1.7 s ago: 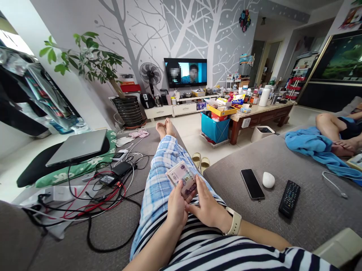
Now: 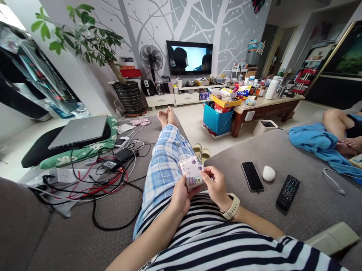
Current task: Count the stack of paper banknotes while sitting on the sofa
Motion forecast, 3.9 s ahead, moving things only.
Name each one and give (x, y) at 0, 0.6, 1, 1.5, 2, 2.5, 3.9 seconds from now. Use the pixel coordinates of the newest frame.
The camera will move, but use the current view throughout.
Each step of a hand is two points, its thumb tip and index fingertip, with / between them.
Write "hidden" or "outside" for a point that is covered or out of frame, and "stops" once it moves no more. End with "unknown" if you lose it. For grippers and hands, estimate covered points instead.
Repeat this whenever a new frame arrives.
stack of purple banknotes: (192, 172) (193, 173) (192, 172) (193, 173) (193, 173) (196, 181) (197, 180)
left hand: (187, 176)/(194, 171) (191, 176)/(197, 172) (192, 176)/(197, 172) (191, 175)/(197, 172) (191, 175)/(195, 172) (195, 177)/(196, 173) (197, 177)/(198, 173)

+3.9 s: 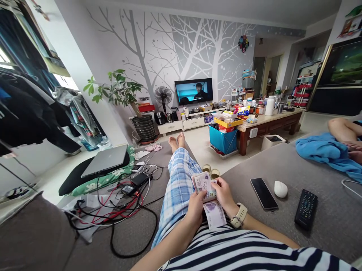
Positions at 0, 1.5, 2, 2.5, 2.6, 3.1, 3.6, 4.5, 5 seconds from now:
left hand: (207, 191)/(208, 188) (200, 191)/(202, 188) unknown
right hand: (212, 182)/(213, 185) (211, 186)/(212, 191) (211, 186)/(214, 194) (212, 185)/(211, 192) (213, 186)/(212, 193) (214, 184)/(211, 195) (211, 185)/(213, 190) (211, 186)/(213, 193) (211, 186)/(213, 194)

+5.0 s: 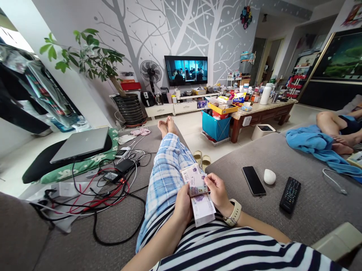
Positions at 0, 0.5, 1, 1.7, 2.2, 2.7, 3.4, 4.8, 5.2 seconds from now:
right hand: (205, 178)/(206, 185) (205, 178)/(206, 186) (206, 177)/(205, 185) (204, 177)/(206, 184) (204, 179)/(206, 184) (204, 179)/(204, 184) (202, 181)/(204, 188) (193, 195)/(198, 170) (203, 179)/(207, 176)

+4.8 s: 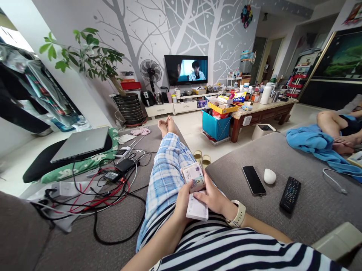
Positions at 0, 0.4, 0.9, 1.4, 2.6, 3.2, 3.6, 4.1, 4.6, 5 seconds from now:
right hand: (193, 195)/(198, 170) (203, 179)/(207, 176) (204, 176)/(207, 182) (204, 177)/(205, 183) (206, 177)/(205, 185) (206, 177)/(205, 185) (205, 178)/(205, 186) (205, 177)/(208, 184) stops

